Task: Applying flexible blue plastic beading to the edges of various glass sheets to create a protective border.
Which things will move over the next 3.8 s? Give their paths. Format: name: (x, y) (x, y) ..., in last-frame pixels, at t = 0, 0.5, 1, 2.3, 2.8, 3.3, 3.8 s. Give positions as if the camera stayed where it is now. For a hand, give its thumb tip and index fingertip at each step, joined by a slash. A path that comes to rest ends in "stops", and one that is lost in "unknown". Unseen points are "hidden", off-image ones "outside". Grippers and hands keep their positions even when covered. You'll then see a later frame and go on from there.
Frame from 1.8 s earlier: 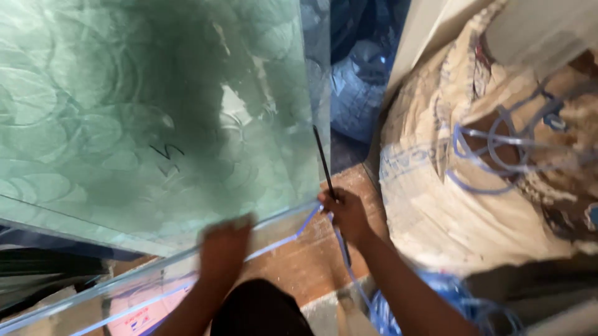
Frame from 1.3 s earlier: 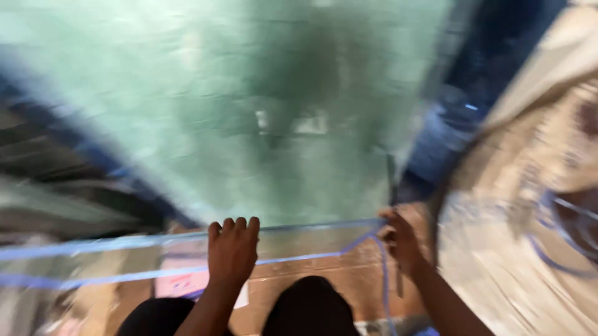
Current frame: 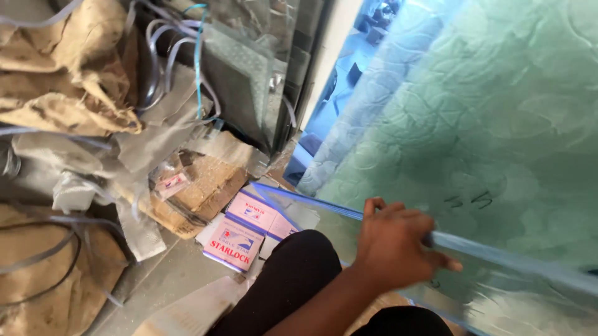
patterned glass sheet with full blue border: (439, 275) (433, 259) (415, 222) outside (588, 298) (492, 225) (520, 266)
left hand: (455, 269)/(421, 246) (395, 244)/(370, 233) (364, 222)/(346, 192) outside outside (465, 170)/(409, 73) (415, 192)/(399, 187)

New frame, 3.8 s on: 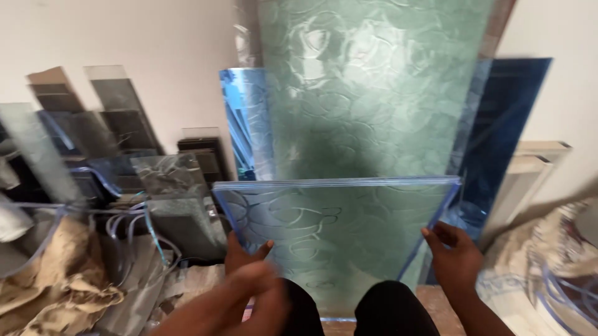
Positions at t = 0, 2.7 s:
left hand: (257, 239)/(257, 242) outside
right hand: (424, 231)/(439, 225) outside

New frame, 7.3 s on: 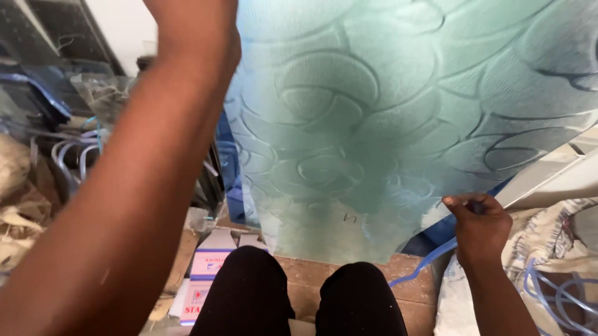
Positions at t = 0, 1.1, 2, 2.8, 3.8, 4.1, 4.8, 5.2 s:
patterned glass sheet marked 5: (364, 103) (417, 123) (417, 123) (392, 186) (402, 177) (408, 167) (394, 143) (398, 142)
long blue plastic beading strip: (435, 255) outside (353, 270) outside outside hidden hidden hidden
left hand: outside (245, 147)/(211, 132) outside/(268, 312) unknown
right hand: (447, 201)/(455, 200) outside (377, 260)/(405, 256) outside unknown

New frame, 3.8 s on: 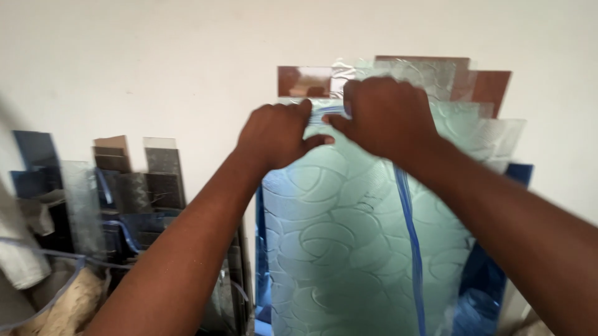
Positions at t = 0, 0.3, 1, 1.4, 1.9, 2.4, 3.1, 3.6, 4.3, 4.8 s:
patterned glass sheet marked 5: (374, 243) (376, 238) (368, 230) (370, 228) (367, 222) (368, 226) (367, 239) (364, 238) (328, 222) (332, 211)
black hacksaw blade: hidden hidden hidden hidden hidden hidden hidden hidden (574, 214) (523, 159)
long blue plastic beading strip: (400, 177) (439, 150) (472, 110) (466, 107) (433, 103) (408, 108) (443, 118) (445, 120) (390, 114) (394, 108)
left hand: (333, 143)/(305, 117) (348, 130)/(311, 116) (337, 130)/(301, 128) (334, 138)/(340, 93) (330, 142)/(346, 99) (327, 144)/(346, 102) (318, 152)/(299, 122) (325, 162)/(311, 117) (500, 108)/(478, 116) (491, 103)/(459, 116)
right hand: (334, 129)/(359, 116) (443, 157)/(462, 171) (502, 101)/(523, 122) (498, 105)/(494, 101) (463, 139)/(446, 93) (427, 141)/(403, 99) (388, 212)/(366, 153) unknown

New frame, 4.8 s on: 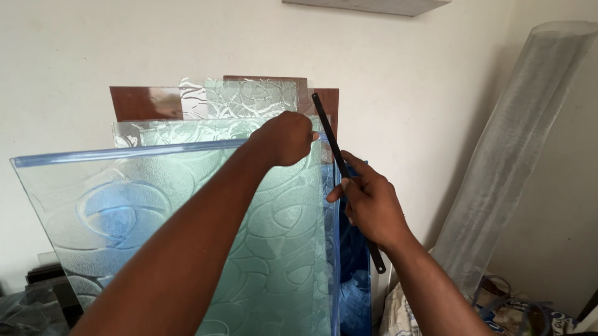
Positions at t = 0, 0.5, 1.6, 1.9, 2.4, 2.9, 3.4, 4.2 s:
black hacksaw blade: (347, 182) (337, 168) (336, 163) (366, 216) (339, 145) (358, 235) (348, 157) (348, 139)
long blue plastic beading strip: (238, 144) (240, 144) (241, 140) (242, 143) (241, 142) (246, 138) (244, 144) (254, 143)
left hand: (318, 136)/(298, 147) (314, 138)/(301, 146) (312, 133)/(304, 141) (313, 132)/(308, 137) (314, 133)/(311, 137) (311, 131)/(303, 141) (317, 132)/(315, 135) (314, 173)/(298, 151)
right hand: (346, 181)/(343, 153) (338, 176)/(331, 139) (336, 169)/(326, 136) (371, 244)/(369, 198) (335, 143)/(320, 129) (348, 234)/(350, 199) (341, 153)/(326, 137) (338, 147)/(328, 151)

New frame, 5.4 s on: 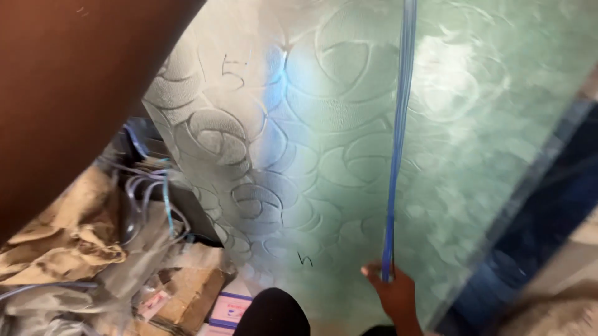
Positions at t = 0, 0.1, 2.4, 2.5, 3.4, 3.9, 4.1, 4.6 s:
patterned glass sheet marked 5: (285, 131) (274, 132) hidden (215, 274) (220, 275) (226, 277) (238, 277) (247, 282)
black hacksaw blade: (392, 257) (386, 254) hidden hidden hidden (330, 280) (330, 278) (326, 285)
long blue plastic beading strip: (400, 140) (389, 138) hidden (218, 243) (227, 245) (244, 251) (252, 252) (244, 253)

